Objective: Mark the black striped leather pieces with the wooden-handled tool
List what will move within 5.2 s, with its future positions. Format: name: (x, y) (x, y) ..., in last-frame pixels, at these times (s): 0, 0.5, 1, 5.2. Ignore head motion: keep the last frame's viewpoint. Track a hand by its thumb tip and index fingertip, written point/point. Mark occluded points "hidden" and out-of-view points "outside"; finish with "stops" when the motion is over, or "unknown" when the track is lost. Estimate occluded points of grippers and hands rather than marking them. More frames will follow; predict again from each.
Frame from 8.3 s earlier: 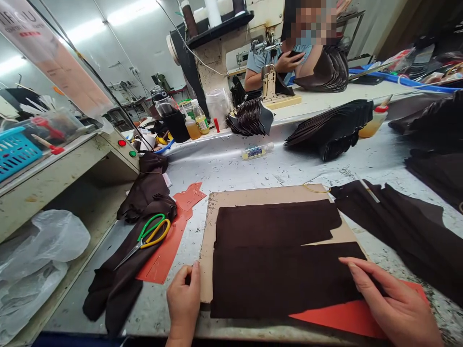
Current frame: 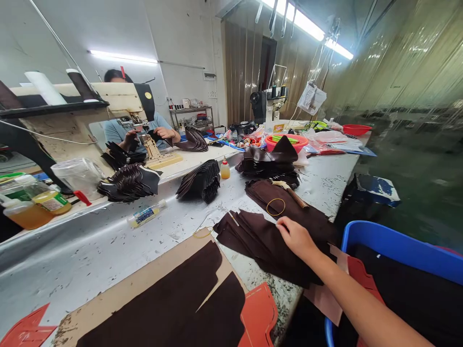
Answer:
dark brown leather piece: (269, 241) outside outside outside
right hand: (273, 225)/(275, 226) outside (239, 320)/(241, 322) outside

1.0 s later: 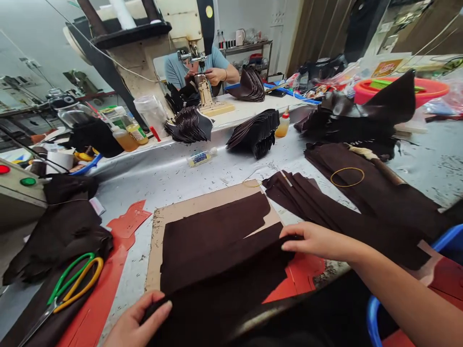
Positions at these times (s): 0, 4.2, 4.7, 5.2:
dark brown leather piece: (228, 284) (231, 258) hidden hidden
dark brown leather piece: hidden (291, 271) (227, 272) (230, 282)
right hand: (283, 248)/(284, 250) (302, 298)/(300, 304) (276, 243)/(278, 246) (271, 235)/(277, 239)

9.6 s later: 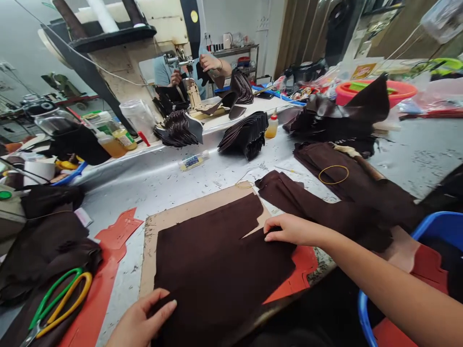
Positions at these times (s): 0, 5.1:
dark brown leather piece: (221, 284) (236, 248)
right hand: (266, 239)/(269, 240) (322, 178)/(324, 177)

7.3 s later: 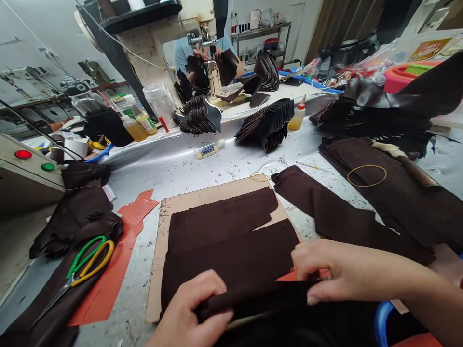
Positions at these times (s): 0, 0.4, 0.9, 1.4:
dark brown leather piece: (257, 299) (227, 274) (232, 275) (227, 270)
left hand: (227, 310)/(218, 326) (192, 272)/(190, 276) (199, 325)/(193, 317) (168, 273)/(169, 260)
right hand: (309, 300)/(309, 294) (269, 240)/(270, 244) (268, 236)/(270, 241) (275, 239)/(283, 244)

